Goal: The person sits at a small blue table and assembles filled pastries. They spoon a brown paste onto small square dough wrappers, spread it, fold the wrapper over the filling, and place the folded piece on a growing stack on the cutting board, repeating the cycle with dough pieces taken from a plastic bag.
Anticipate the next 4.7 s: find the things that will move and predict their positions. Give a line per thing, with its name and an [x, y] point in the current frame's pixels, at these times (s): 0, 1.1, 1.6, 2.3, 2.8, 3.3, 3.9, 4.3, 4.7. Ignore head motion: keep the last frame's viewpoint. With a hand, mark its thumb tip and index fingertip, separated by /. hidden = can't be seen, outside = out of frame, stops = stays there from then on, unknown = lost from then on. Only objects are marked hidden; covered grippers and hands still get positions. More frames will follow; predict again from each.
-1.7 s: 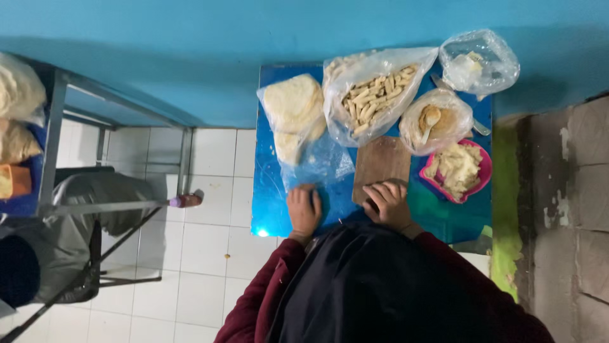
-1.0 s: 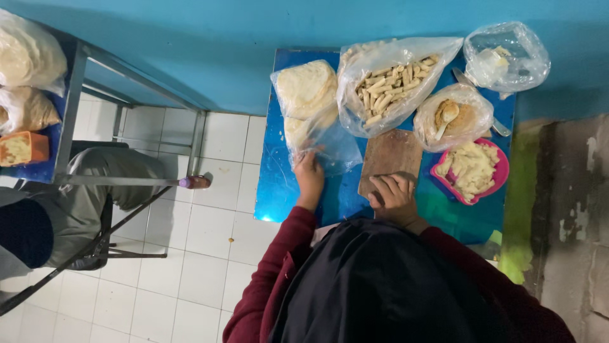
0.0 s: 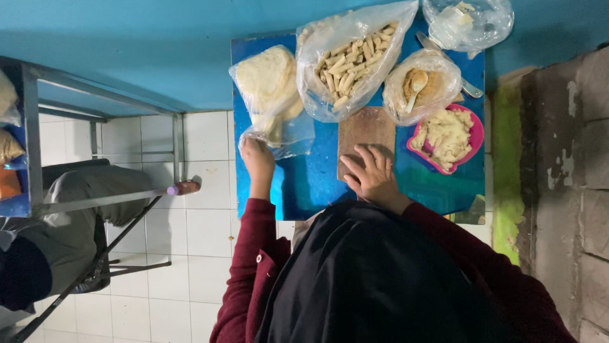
small stack of square dough wrappers: [266, 133] [371, 161] [353, 148] [354, 155] [343, 162] [342, 161] [345, 158] [342, 155] [347, 149]
square dough wrapper: hidden hidden hidden [367, 143] [360, 129] [358, 131] [358, 124] stops
left hand: [260, 138]/[260, 137] [349, 162]/[346, 151] [333, 139]/[359, 139] [345, 151]/[354, 150] [330, 163]/[338, 154] [328, 166]/[336, 153] [331, 167]/[341, 150] [329, 166]/[338, 147] [339, 164]/[350, 145]
right hand: [347, 177]/[345, 158] [375, 157]/[372, 147] [356, 161]/[361, 148] [374, 141]/[372, 140] [360, 139]/[361, 126] [366, 124]/[371, 119] [366, 125]/[367, 115] [355, 140]/[355, 132] [351, 155]/[353, 146]

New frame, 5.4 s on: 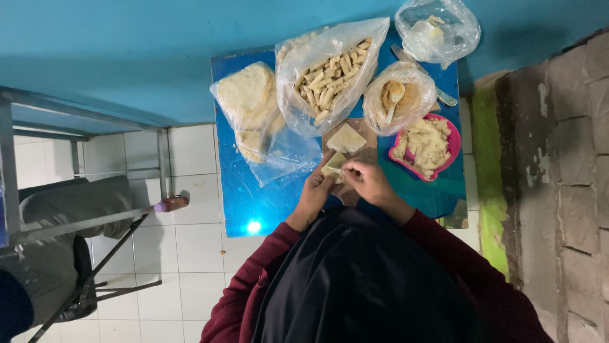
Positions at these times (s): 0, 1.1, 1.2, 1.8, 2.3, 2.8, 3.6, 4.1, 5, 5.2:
small stack of square dough wrappers: [333, 167] [318, 168] [319, 167] [327, 160] [328, 167] [321, 175] [317, 175] [319, 176] [327, 164] [327, 163]
square dough wrapper: [337, 164] [341, 138] [341, 138] [342, 140] [342, 140] hidden hidden hidden hidden hidden
square dough wrapper: hidden hidden hidden hidden [335, 161] [346, 148] [341, 144] [343, 148] [339, 142] [339, 142]
left hand: [334, 176]/[332, 152] [311, 174]/[317, 168] [311, 174]/[318, 167] [321, 177]/[324, 153] [328, 171]/[330, 156] [316, 176]/[321, 170] [312, 179]/[318, 169] [313, 179]/[319, 170] [314, 177]/[326, 159] [319, 178]/[328, 153]
right hand: [344, 173]/[344, 169] [341, 156]/[339, 151] [340, 156]/[338, 151] [329, 171]/[329, 166] [337, 170]/[335, 167] [359, 147]/[359, 146] [341, 163]/[338, 158] [359, 151]/[361, 150] [338, 165]/[340, 159] [330, 174]/[332, 168]

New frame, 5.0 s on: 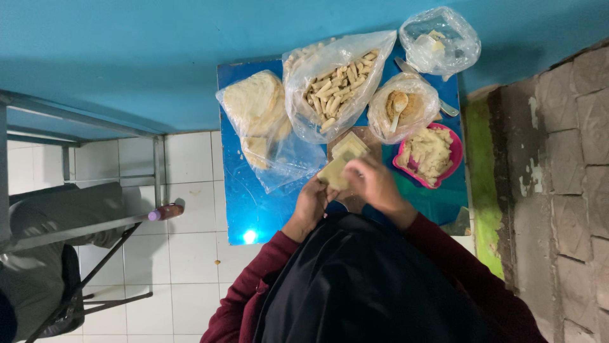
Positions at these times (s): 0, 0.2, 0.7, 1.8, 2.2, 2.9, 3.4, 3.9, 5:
small stack of square dough wrappers: [335, 172] [337, 171] [334, 180] [333, 176] [340, 174] [329, 185] [321, 184] [326, 178] [340, 180]
square dough wrapper: hidden hidden [350, 170] [352, 155] [352, 155] hidden hidden hidden hidden
square dough wrapper: hidden hidden hidden hidden hidden [358, 168] [349, 160] [352, 156] [352, 162]
left hand: [323, 185]/[333, 168] [327, 186]/[336, 162] [330, 182]/[335, 173] [324, 186]/[328, 174] [336, 188]/[339, 173] [320, 186]/[327, 185] [313, 190]/[319, 187] [321, 186]/[327, 178] [340, 187]/[345, 180]
right hand: [348, 173]/[350, 167] [341, 182]/[342, 176] [361, 167]/[353, 167] [343, 183]/[344, 177] [343, 188]/[344, 185] [376, 164]/[372, 163] [352, 178]/[354, 176] [349, 183]/[351, 180] [348, 188]/[348, 182]

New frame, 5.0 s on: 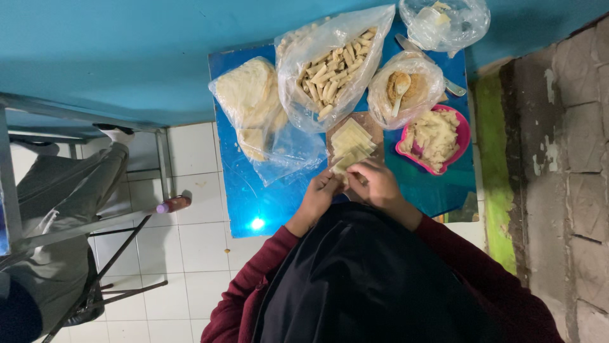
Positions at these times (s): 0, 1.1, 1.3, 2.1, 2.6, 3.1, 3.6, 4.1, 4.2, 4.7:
small stack of square dough wrappers: [340, 169] [344, 179] [341, 173] [339, 179] [326, 179] [328, 177] [335, 181] [326, 177] stops
square dough wrapper: hidden hidden hidden [365, 165] [352, 155] [352, 151] [352, 151] hidden hidden hidden
square dough wrapper: hidden hidden hidden hidden hidden hidden [343, 170] [353, 162] stops
left hand: [340, 175]/[346, 167] [340, 186]/[333, 157] [340, 184]/[332, 158] [332, 180]/[339, 166] [318, 182]/[325, 171] [324, 180]/[324, 166] [335, 183]/[334, 166] [321, 180]/[324, 172] stops
right hand: [348, 177]/[348, 170] [353, 175]/[351, 171] [347, 184]/[348, 176] [375, 157]/[370, 156] [357, 174]/[353, 168] [344, 181]/[346, 169] [350, 178]/[348, 175] [364, 170]/[365, 168] [358, 175]/[358, 172] [350, 185]/[352, 178]

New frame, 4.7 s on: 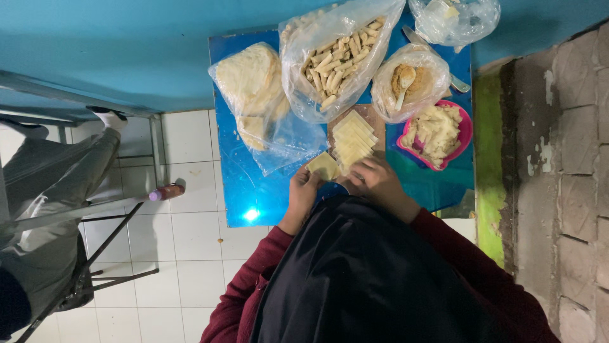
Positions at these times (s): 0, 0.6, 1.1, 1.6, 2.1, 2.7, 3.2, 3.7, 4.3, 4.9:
small stack of square dough wrappers: [323, 167] [340, 167] [339, 169] [328, 172] [321, 172] [312, 171] [295, 144] stops
square dough wrapper: hidden hidden [342, 168] [360, 159] [352, 162] [353, 168] stops
left hand: [319, 171]/[322, 160] [339, 184]/[330, 151] [340, 184]/[323, 153] [319, 174]/[323, 164] [311, 173]/[317, 166] [305, 170]/[308, 165] [295, 180]/[281, 164] [282, 179]/[254, 170] [284, 179]/[263, 169] [341, 175]/[339, 149]
right hand: [351, 177]/[352, 171] [344, 182]/[345, 174] [347, 181]/[345, 176] [376, 150]/[373, 150] [357, 177]/[359, 175] [351, 189]/[354, 184] [408, 167]/[422, 151] [406, 157]/[431, 124] [404, 156]/[418, 148] [375, 180]/[360, 166]

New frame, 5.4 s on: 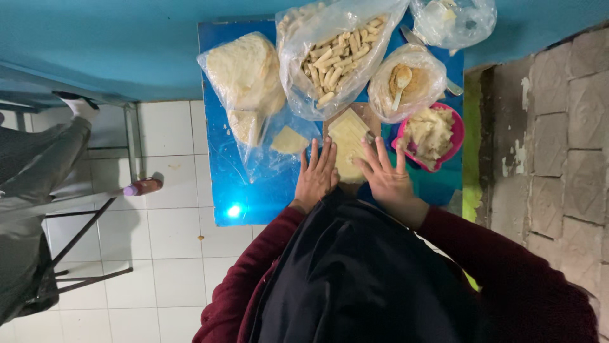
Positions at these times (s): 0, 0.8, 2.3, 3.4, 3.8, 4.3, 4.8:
left hand: [335, 172]/[333, 144] [334, 171]/[332, 145] [335, 153]/[330, 127] stops
right hand: [369, 173]/[360, 156] [377, 150]/[357, 131] [380, 135]/[350, 129] [377, 132]/[349, 113] [373, 124]/[354, 101] [367, 130]/[347, 108] [367, 134]/[348, 114]

